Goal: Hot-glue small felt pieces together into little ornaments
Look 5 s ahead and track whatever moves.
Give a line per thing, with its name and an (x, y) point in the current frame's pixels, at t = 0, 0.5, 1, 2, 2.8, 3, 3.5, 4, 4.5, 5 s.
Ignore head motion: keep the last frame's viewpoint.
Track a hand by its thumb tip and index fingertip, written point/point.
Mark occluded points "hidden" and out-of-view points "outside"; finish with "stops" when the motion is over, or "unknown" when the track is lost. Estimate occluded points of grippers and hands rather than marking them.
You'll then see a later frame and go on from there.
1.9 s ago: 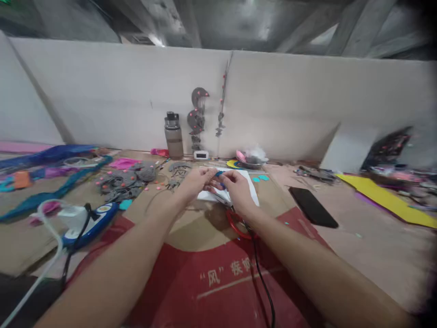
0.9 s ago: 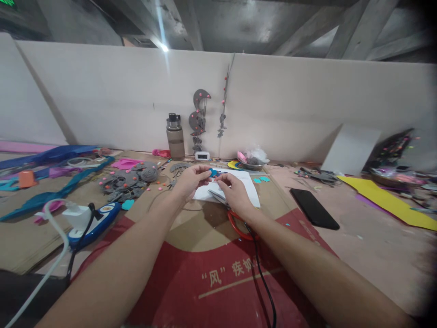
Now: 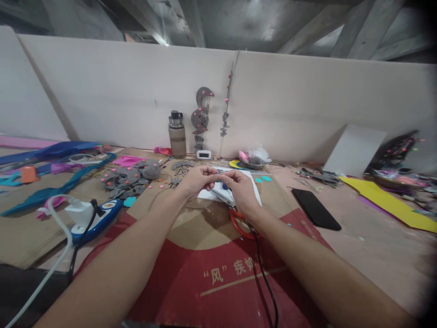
small blue felt piece: (220, 172) (218, 173) (197, 154) (184, 157) (189, 156) (189, 155) (195, 157) (204, 162) (212, 168) (214, 171)
left hand: (224, 176)/(219, 176) (219, 174)/(214, 174) (196, 155)/(194, 154) (189, 157)/(189, 157) (193, 157)/(193, 156) (194, 157)/(194, 156) (202, 157)/(199, 158) (210, 164)/(208, 163) (212, 167)/(211, 168) (217, 172)/(216, 171)
right hand: (221, 176)/(221, 178) (233, 168)/(229, 183) (204, 208)/(200, 205) (203, 213)/(199, 204) outside (196, 299)/(176, 259) (208, 177)/(207, 175) (211, 172)/(208, 170) (223, 167)/(225, 170) (222, 172)/(218, 173)

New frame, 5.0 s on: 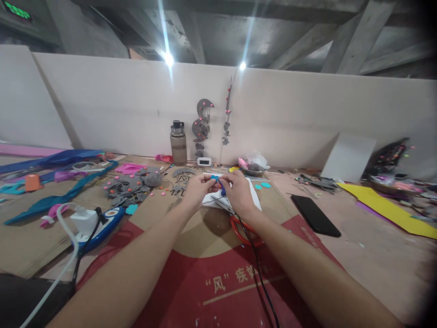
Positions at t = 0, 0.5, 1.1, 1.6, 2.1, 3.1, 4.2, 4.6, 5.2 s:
small blue felt piece: (215, 179) (219, 180) (217, 179) (188, 162) (163, 152) (237, 202) (215, 202) (245, 245) (245, 234)
gray yarn ball: (152, 179) (152, 179) (152, 179) (152, 179) (152, 179) (152, 179) (162, 159) (158, 186) (153, 210)
left hand: (218, 180)/(217, 179) (225, 184)/(223, 183) (220, 182)/(220, 184) (189, 162)/(191, 162) (164, 151)/(165, 153) (232, 201)/(241, 207) (198, 202)/(223, 206) (237, 246)/(252, 248) (235, 235)/(252, 239)
right hand: (223, 180)/(219, 181) (224, 182)/(220, 186) (224, 181)/(223, 182) (212, 188)/(210, 192) (177, 237)/(171, 243) (188, 184)/(188, 184) (160, 165)/(165, 154) (165, 196)/(153, 179) (157, 218)/(156, 202)

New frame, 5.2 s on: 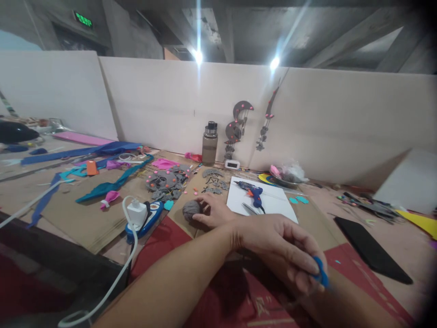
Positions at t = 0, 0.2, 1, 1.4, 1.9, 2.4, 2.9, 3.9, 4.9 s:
small blue felt piece: (321, 272) (307, 237) (303, 228) (301, 224) (301, 223) (300, 222) (301, 224) (297, 225) (264, 173)
gray yarn ball: (192, 210) (197, 205) (194, 205) (192, 204) (191, 202) (191, 201) (192, 205) (171, 199) (175, 202)
left hand: (315, 273)/(325, 277) (306, 241)/(309, 244) (303, 229)/(306, 234) (302, 226)/(305, 232) (301, 224)/(304, 229) (299, 224)/(303, 228) (302, 226)/(303, 230) (295, 226)/(302, 231) (267, 176)/(264, 179)
right hand: (195, 219)/(194, 202) (205, 213)/(200, 199) (202, 208)/(191, 197) (196, 210)/(186, 196) (195, 205)/(190, 196) (196, 201)/(197, 200) (199, 195)/(193, 192) (181, 208)/(175, 185) (221, 186)/(220, 182)

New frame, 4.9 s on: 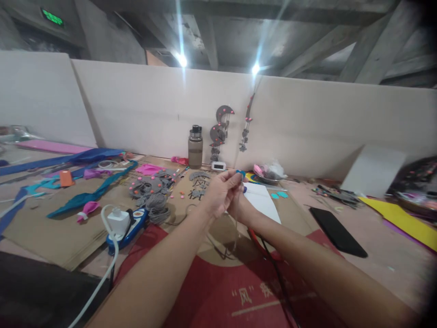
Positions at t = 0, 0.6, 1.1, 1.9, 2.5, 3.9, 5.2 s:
small blue felt piece: (241, 173) (201, 163) (193, 168) (233, 174) (242, 195) (229, 181) (223, 179)
red and yellow scissors: (255, 236) (255, 236) (255, 236) (255, 236) (255, 236) (311, 237) (307, 236)
left hand: (244, 175)/(242, 179) (206, 163)/(206, 165) (196, 165)/(195, 169) (236, 176)/(234, 178) (246, 197)/(244, 200) (231, 184)/(230, 185) (224, 181)/(223, 180)
right hand: (204, 188)/(204, 184) (255, 197)/(246, 201) (347, 207)/(323, 221) (257, 202)/(259, 210) (249, 201)/(246, 201) (327, 249)/(321, 237) unknown

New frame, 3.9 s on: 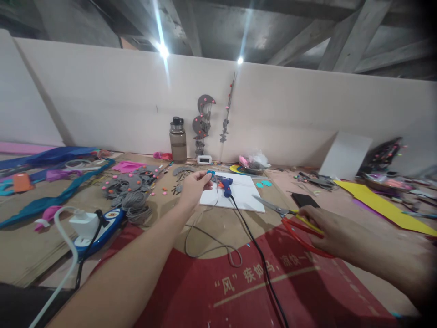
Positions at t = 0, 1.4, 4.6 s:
small blue felt piece: (211, 172) (205, 170) (205, 179)
blue hot glue gun: (225, 184) hidden (233, 180)

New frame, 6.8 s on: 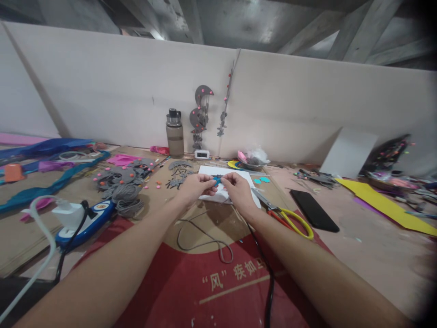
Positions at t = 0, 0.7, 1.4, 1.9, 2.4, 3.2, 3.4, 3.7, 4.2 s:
right hand: (224, 179)/(222, 182) (222, 179)/(220, 179) (223, 181)/(223, 183) (224, 179)/(225, 183) (224, 179)/(224, 182) (223, 180)/(225, 188) stops

